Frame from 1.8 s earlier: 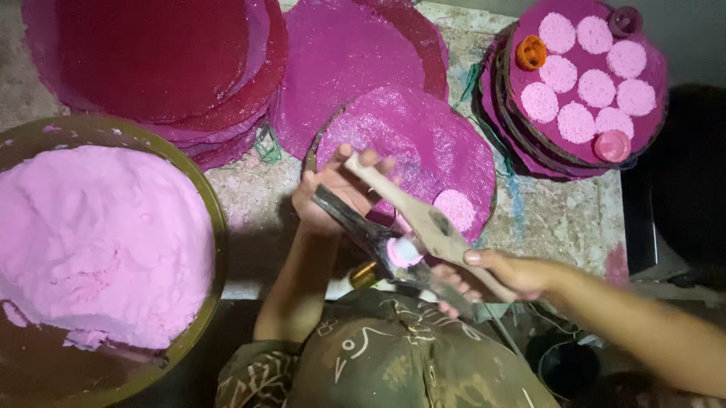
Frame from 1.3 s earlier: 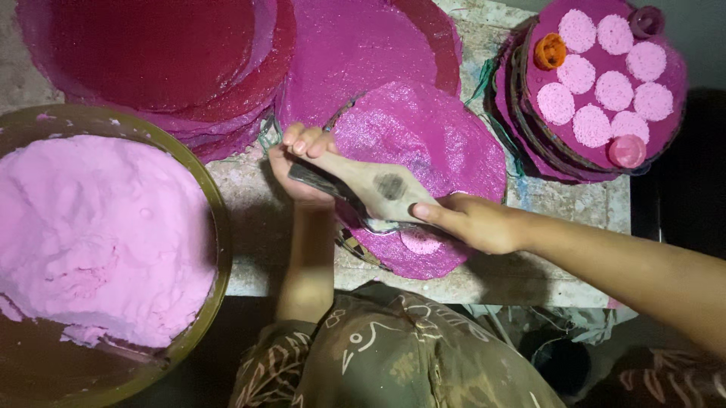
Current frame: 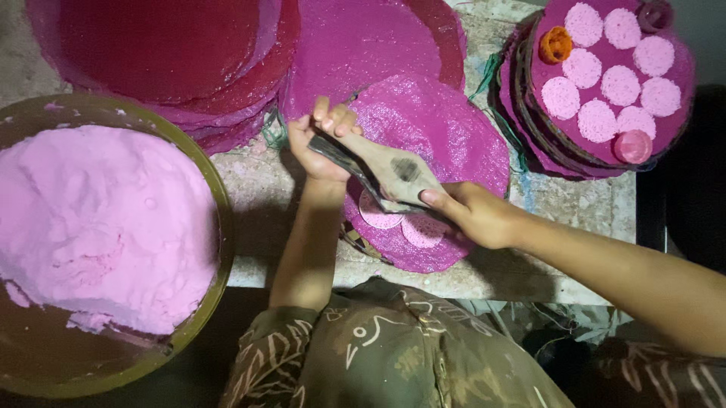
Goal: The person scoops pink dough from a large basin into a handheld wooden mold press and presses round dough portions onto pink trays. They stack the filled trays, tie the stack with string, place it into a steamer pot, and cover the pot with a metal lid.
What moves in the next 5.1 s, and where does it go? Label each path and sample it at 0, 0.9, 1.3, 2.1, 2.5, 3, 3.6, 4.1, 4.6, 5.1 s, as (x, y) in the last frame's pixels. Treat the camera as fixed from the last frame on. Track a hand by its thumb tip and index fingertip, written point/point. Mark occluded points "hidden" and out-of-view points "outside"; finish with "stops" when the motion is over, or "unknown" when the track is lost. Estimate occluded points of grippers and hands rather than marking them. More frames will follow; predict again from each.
wooden dough press with brass nozzle: (391, 181) (518, 167) (461, 159) (365, 143) (356, 124) (359, 125) (420, 126) (605, 170) (480, 358) outside
white plastic ring: (381, 207) (386, 195) (367, 155) (364, 158) (362, 159) (362, 159) (368, 163) (391, 119) (381, 106) (381, 106)
left hand: (308, 118)/(318, 122) (389, 227)/(384, 156) (377, 175)/(354, 114) (267, 100)/(293, 114) (248, 75)/(278, 95) (266, 76)/(291, 93) (387, 155)/(351, 123) (422, 143)/(391, 85) (486, 333)/(495, 313) outside/(263, 387)
right hand: (427, 193)/(432, 210) (556, 232)/(505, 191) (503, 204)/(467, 203) (395, 147)/(414, 157) (384, 141)/(401, 140) (393, 133)/(408, 140) (471, 164)/(453, 152) (627, 239)/(576, 220) (561, 372)/(591, 311) outside

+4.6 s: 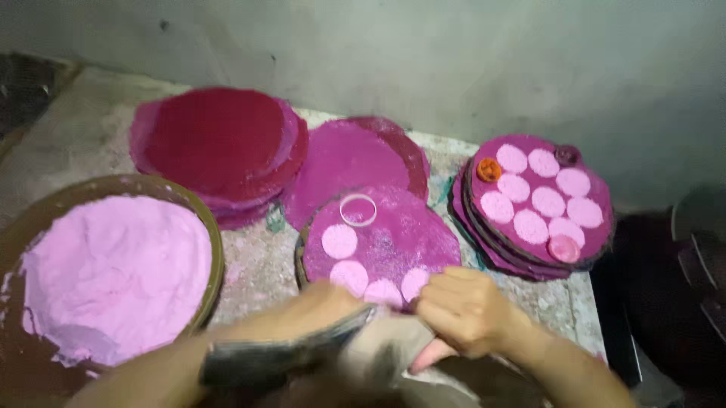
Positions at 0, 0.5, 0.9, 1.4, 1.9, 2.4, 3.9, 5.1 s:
wooden dough press with brass nozzle: (357, 351) (195, 400) (25, 362) outside outside outside outside outside
wooden-handled dough spatula: (102, 371) (102, 371) (85, 358) (63, 341) (40, 324) (76, 266) (89, 270) (36, 281)
left hand: (369, 337)/(378, 323) (180, 400)/(193, 382) (71, 379)/(86, 356) outside outside outside outside (1, 312)/outside
right hand: (413, 362)/(433, 313) (223, 400)/(256, 373) (66, 232)/(1, 239) (66, 338)/(69, 331) (44, 325)/(63, 313) (64, 253)/(60, 260) (85, 270)/(76, 261) (40, 289)/(26, 270)

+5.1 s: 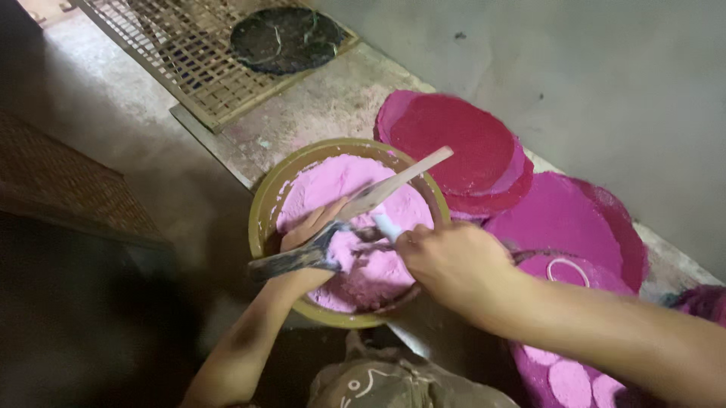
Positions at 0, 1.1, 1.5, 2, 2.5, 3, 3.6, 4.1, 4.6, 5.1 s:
wooden dough press with brass nozzle: (338, 236) (308, 195) (320, 205) (511, 328) (590, 381) outside outside outside outside (605, 375)
white plastic ring: (568, 273) (568, 273) (568, 273) (568, 273) (568, 273) (568, 273) (568, 273) (530, 345) (553, 354) (568, 347)
round woven tray with pink liner: (579, 334) (579, 334) (579, 334) (579, 334) (579, 334) (557, 352) (593, 373) (617, 369) stops
wooden-handled dough spatula: (380, 238) (349, 225) (341, 267) (332, 313) stops
left hand: (345, 247)/(346, 209) (321, 207)/(295, 162) (328, 231)/(337, 231) (488, 339)/(487, 323) outside/(588, 400) (548, 265)/(548, 265) (508, 379)/(496, 330) (534, 372)/(559, 342) (559, 373)/(568, 329) (548, 288)/(567, 276)
right hand: (429, 264)/(420, 242) (369, 247)/(360, 223) (389, 248)/(382, 209) (619, 359)/(628, 274) outside/(689, 359) outside outside outside outside outside

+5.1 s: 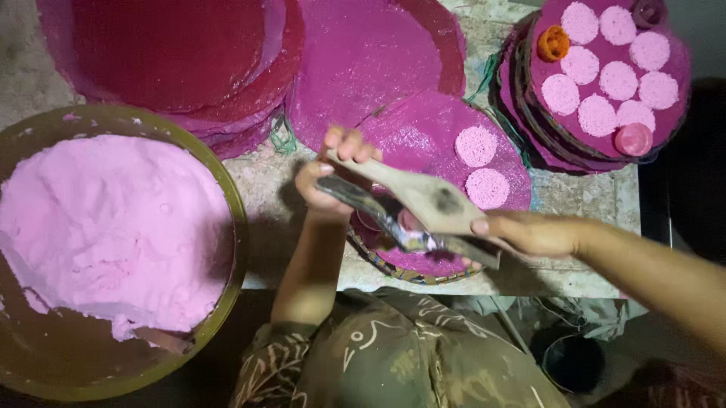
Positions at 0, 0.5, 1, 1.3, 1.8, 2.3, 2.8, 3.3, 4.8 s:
wooden dough press with brass nozzle: (417, 215) (378, 199) (377, 178) (377, 192) (391, 181) (439, 173) (516, 167) (462, 159) (378, 144)
white plastic ring: (372, 215) (372, 215) (372, 215) (372, 215) (372, 215) (384, 209) (385, 163) stops
left hand: (325, 168)/(333, 141) (286, 150)/(295, 149) (287, 126)/(300, 130) (293, 139)/(302, 142) (302, 126)/(313, 128) (378, 221)/(366, 164) (383, 194)/(374, 129) (378, 151)/(368, 112) (289, 98)/(307, 112)
right hand: (473, 222)/(462, 255) (416, 208)/(436, 243) (410, 200)/(417, 193) (408, 207)/(415, 219) (423, 196)/(428, 206) (492, 227)/(455, 191) (548, 233)/(499, 205) (498, 211)/(469, 195) (405, 152)/(426, 165)

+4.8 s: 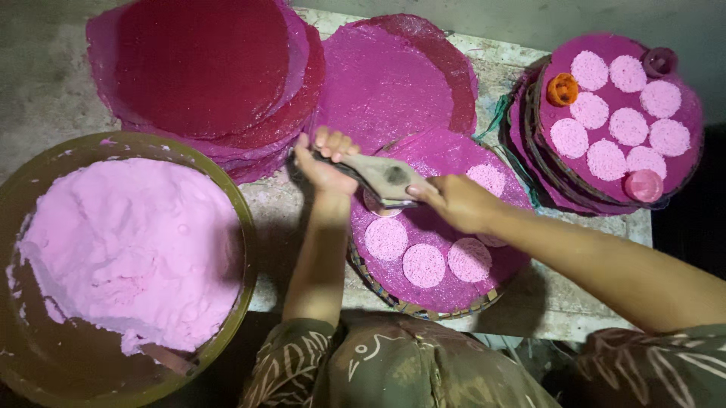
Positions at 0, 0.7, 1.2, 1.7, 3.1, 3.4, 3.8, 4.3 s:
wooden dough press with brass nozzle: (386, 179) (391, 160) (443, 136) (512, 201) (526, 219) (524, 215) (533, 220) (438, 375)
white plastic ring: (383, 201) (383, 201) (392, 199) (395, 201) (394, 199) (392, 198) (417, 202) (442, 204)
left hand: (303, 132)/(319, 145) (304, 122)/(334, 128) (386, 182)/(393, 158) (382, 208)/(395, 187) (405, 213)/(407, 185) (408, 217)/(386, 169) (430, 227)/(413, 172) (440, 338)/(460, 316)
right hand: (411, 189)/(432, 201) (422, 174)/(435, 179) (472, 168)/(460, 175) (533, 239)/(501, 234) (548, 261)/(512, 248) (544, 261)/(510, 249) (550, 266)/(515, 251) (522, 393)/(526, 335)

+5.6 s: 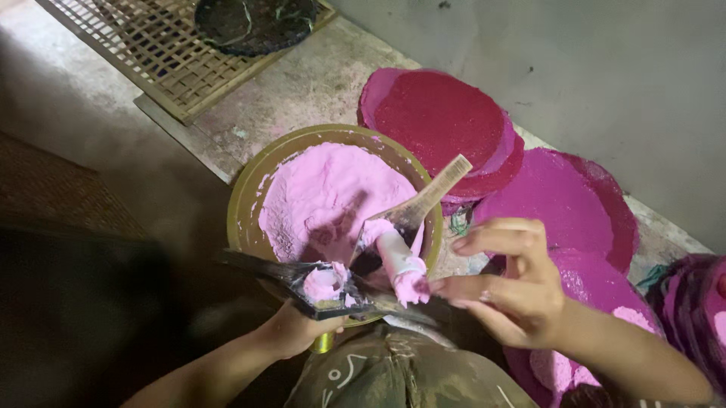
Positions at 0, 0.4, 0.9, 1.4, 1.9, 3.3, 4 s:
wooden dough press with brass nozzle: (352, 272) (350, 268) (294, 249) (261, 238) (261, 240) (322, 255) (299, 219)
wooden-handled dough spatula: (336, 306) (336, 306) (336, 306) (326, 286) (310, 264) (392, 258) (323, 216)
left hand: (346, 321)/(350, 307) (344, 306)/(352, 297) (310, 277)/(309, 265) (287, 248)/(284, 247) (287, 241)/(265, 229) (318, 237)/(314, 220) (309, 226)/(306, 214)
right hand: (443, 300)/(439, 285) (416, 276)/(407, 254) (464, 223)/(449, 214) (351, 295)/(352, 283) (345, 270)/(353, 268) (429, 258)/(405, 254) (375, 262)/(357, 228)

